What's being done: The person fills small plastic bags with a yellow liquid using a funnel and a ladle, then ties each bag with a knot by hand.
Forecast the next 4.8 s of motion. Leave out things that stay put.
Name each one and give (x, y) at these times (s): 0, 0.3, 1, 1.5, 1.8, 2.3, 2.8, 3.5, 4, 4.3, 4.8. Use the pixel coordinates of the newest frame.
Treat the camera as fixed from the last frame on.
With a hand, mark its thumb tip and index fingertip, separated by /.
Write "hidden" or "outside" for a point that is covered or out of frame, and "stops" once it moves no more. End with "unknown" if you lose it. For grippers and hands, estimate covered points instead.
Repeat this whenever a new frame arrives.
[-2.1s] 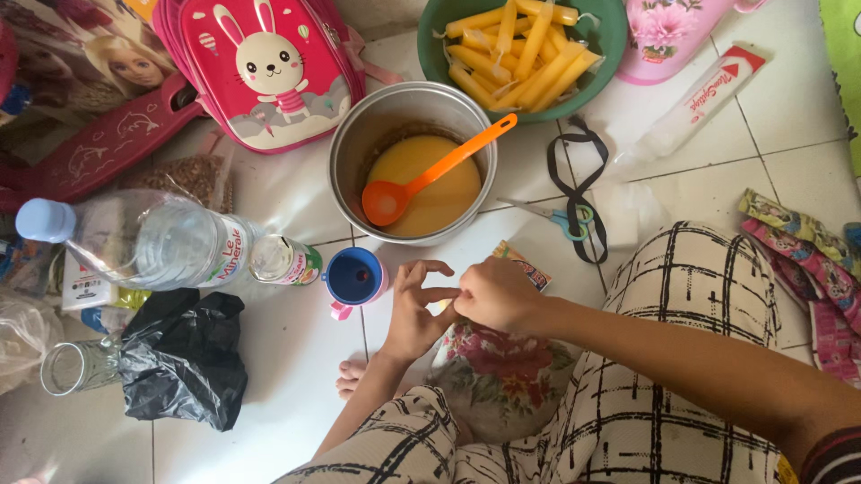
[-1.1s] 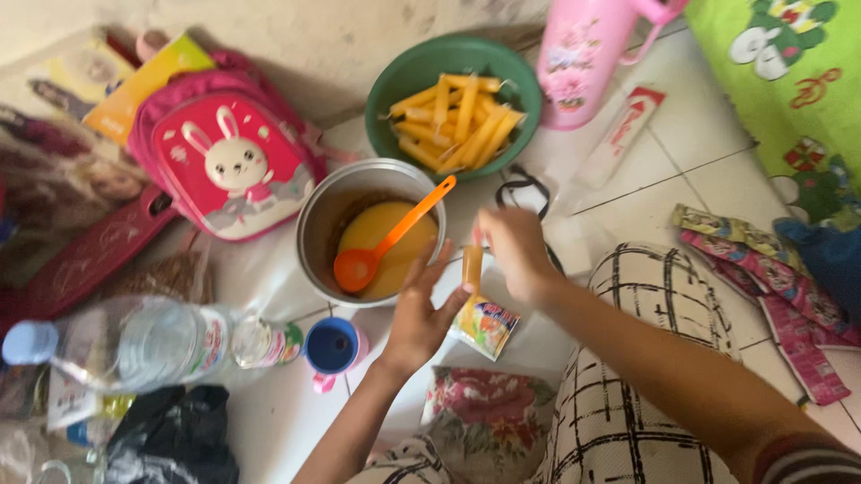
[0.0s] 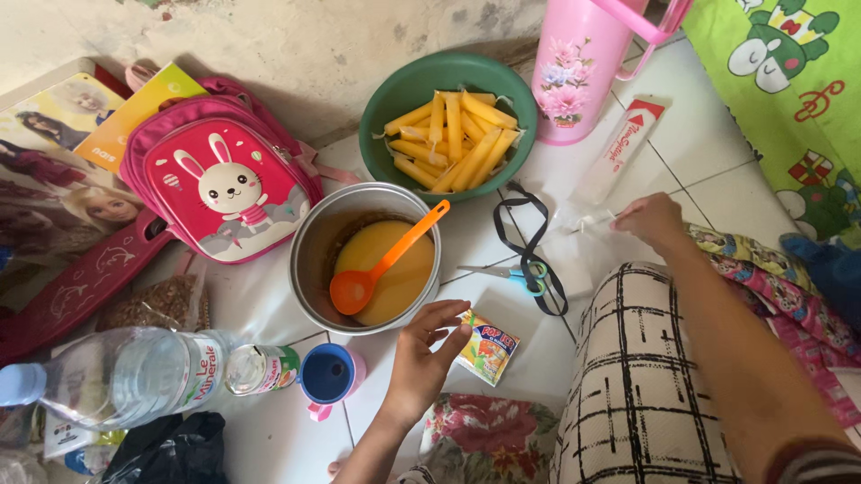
small clear plastic tube bag: (592, 222) (542, 247) (434, 298) (426, 311) (426, 327) (415, 338) (413, 333) (383, 375) (367, 401) (348, 429) (278, 438)
left hand: (468, 329)/(469, 306) (482, 332)/(474, 296) (422, 365)/(416, 355) (343, 324)/(355, 321) (393, 340)/(449, 374) (347, 304)/(369, 294) (385, 334)/(388, 324) (404, 356)/(395, 342) (396, 405)/(389, 365) (382, 423)/(386, 406) (307, 413)/(282, 427)
right hand: (612, 230)/(621, 226) (572, 238)/(576, 232) (487, 275)/(481, 228) (478, 324)/(474, 285) (455, 337)/(451, 297) (481, 383)/(477, 351) (452, 352)/(446, 308) (399, 371)/(393, 355) (369, 391)/(364, 384) (352, 422)/(344, 416) (345, 384)/(338, 382)

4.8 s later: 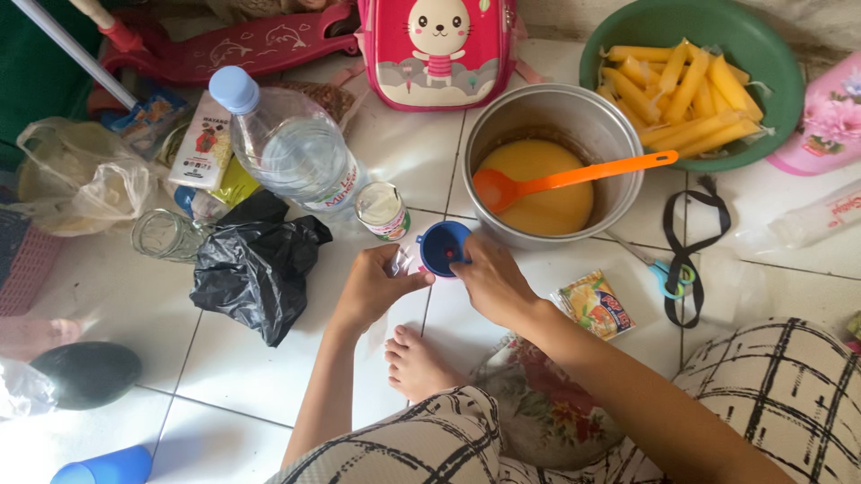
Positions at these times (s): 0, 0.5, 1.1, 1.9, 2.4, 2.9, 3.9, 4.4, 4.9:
blue plastic funnel: (444, 249) (450, 221) (444, 225) (475, 177) (511, 164) (564, 185) (545, 162) (474, 140) (450, 150)
orange plastic ladle: (557, 179) (557, 179) (557, 179) (554, 172) (593, 149) (631, 233) (651, 220) (660, 185) (717, 104)
round metal pot: (552, 164) (552, 164) (552, 164) (552, 164) (552, 164) (579, 188) (574, 177) (532, 171) (532, 171)
small clear plastic tube bag: (398, 285) (394, 280) (409, 297) (473, 245) (488, 235) (517, 240) (507, 236) (468, 212) (451, 215)
left hand: (434, 279)/(404, 278) (435, 281)/(406, 276) (430, 272)/(436, 253) (480, 204)/(476, 210) (508, 195)/(497, 192) (539, 206)/(537, 196) (527, 192)/(523, 184) (480, 171)/(469, 169) (460, 182)/(449, 175)
right hand: (463, 275)/(457, 270) (466, 254)/(465, 242) (471, 257)/(472, 241) (619, 138)/(624, 135) (611, 191)/(603, 161) (685, 229)/(664, 228) (695, 223)/(684, 217) (726, 187)/(719, 184) (807, 101)/(794, 101)

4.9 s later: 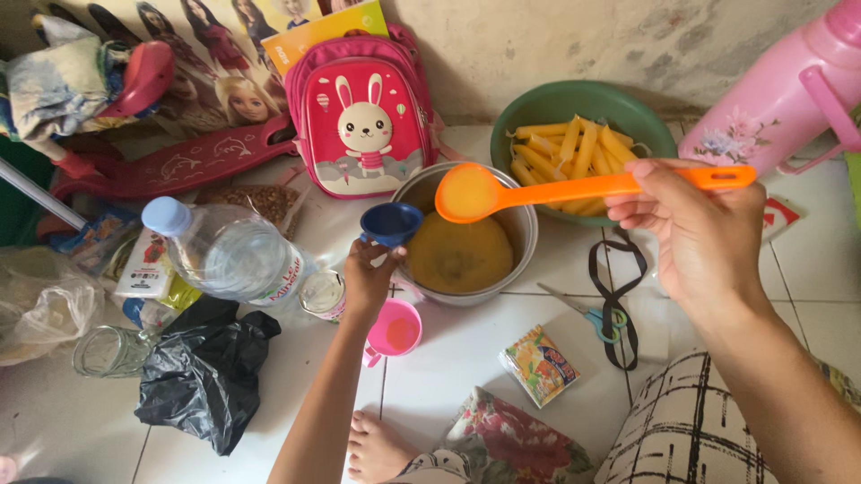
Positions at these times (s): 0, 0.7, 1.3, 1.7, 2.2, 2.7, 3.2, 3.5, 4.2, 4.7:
blue plastic funnel: (391, 223) (365, 233) (340, 223) (324, 214) (328, 211) (330, 202) (293, 220) (304, 262) (370, 302) (389, 340)
orange plastic ladle: (565, 190) (468, 213) (429, 216) (421, 218) (462, 175) (513, 235) (513, 263) stops
small clear plastic tube bag: (401, 282) (382, 278) (373, 282) (362, 262) (364, 269) (360, 267) (344, 282) (324, 323) (345, 350) (329, 340)
left hand: (405, 251)/(395, 245) (388, 248)/(382, 246) (369, 242)/(365, 241) (357, 232)/(356, 228) (358, 233)/(356, 230) (357, 234)/(354, 223) (331, 250)/(325, 247) (316, 286)/(314, 282) (349, 333)/(344, 318) (319, 316)/(310, 304)
right hand: (648, 170)/(641, 169) (547, 189)/(534, 177) (511, 211)/(502, 189) (513, 223)/(506, 193) (594, 137)/(577, 131) (562, 220)/(560, 219) (563, 252)/(628, 223) (325, 359)/(302, 221) (372, 348)/(358, 252) (391, 354)/(377, 291)

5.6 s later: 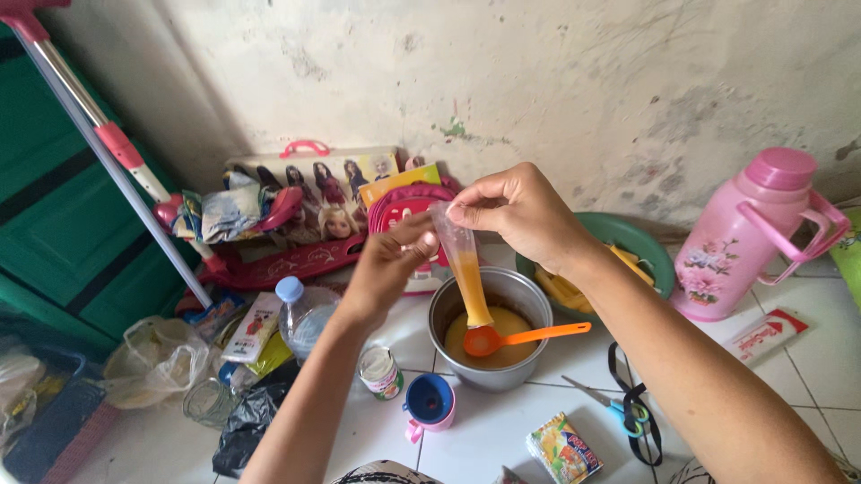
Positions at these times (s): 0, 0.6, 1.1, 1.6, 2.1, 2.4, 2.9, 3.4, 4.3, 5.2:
small clear plastic tube bag: (465, 273) (496, 297) (511, 287) (522, 298) (483, 277) (474, 282) (462, 301) (464, 316) (484, 346) (528, 407)
left hand: (436, 236)/(446, 222) (495, 252)/(499, 254) (496, 243)/(510, 248) (515, 250)/(524, 256) (473, 223)/(483, 232) (452, 229)/(463, 237) (439, 239)/(449, 246) (458, 262)/(465, 267) (501, 335)/(502, 325) (502, 347)/(508, 341)
right hand: (457, 219)/(449, 216) (483, 224)/(472, 220) (494, 223)/(494, 231) (481, 220)/(482, 226) (470, 300)/(517, 260) (484, 320)/(497, 309) (473, 343)/(505, 321) (495, 332)/(497, 315) (539, 323)/(539, 336) (522, 344)/(515, 345)

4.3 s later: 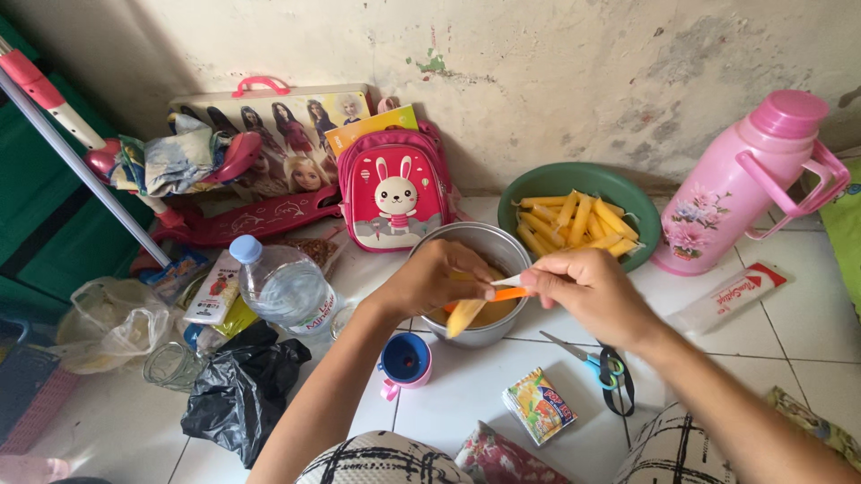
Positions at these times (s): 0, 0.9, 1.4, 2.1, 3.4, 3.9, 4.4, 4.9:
small clear plastic tube bag: (468, 307) (515, 371) (504, 382) (471, 373) (480, 368) stops
left hand: (487, 295)/(489, 283) (488, 308)/(494, 302) (479, 372)/(483, 355) (466, 372)/(466, 369) (470, 369)/(475, 365) (477, 371)/(474, 363) (478, 376)/(475, 368) (469, 367)/(472, 370)
right hand: (529, 281)/(528, 295) (511, 306)/(502, 306) (494, 353)/(493, 368) (476, 371)/(476, 358) (478, 368)/(482, 359) (481, 367)/(480, 362) (474, 368)/(482, 367) (484, 368)/(483, 357)

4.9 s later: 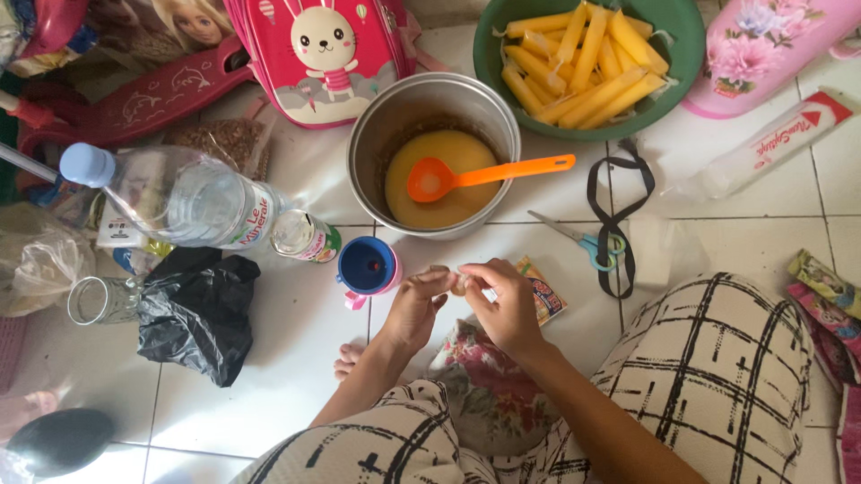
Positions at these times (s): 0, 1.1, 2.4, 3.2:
small clear plastic tube bag: (459, 285) (468, 283) (447, 291) (491, 301)
left hand: (449, 279)/(453, 282) (470, 288)/(472, 279) (471, 320)/(477, 315) (498, 311)/(509, 305)
right hand: (465, 287)/(463, 273) (473, 277)/(469, 271) (522, 241)/(512, 251) (514, 302)/(517, 324)

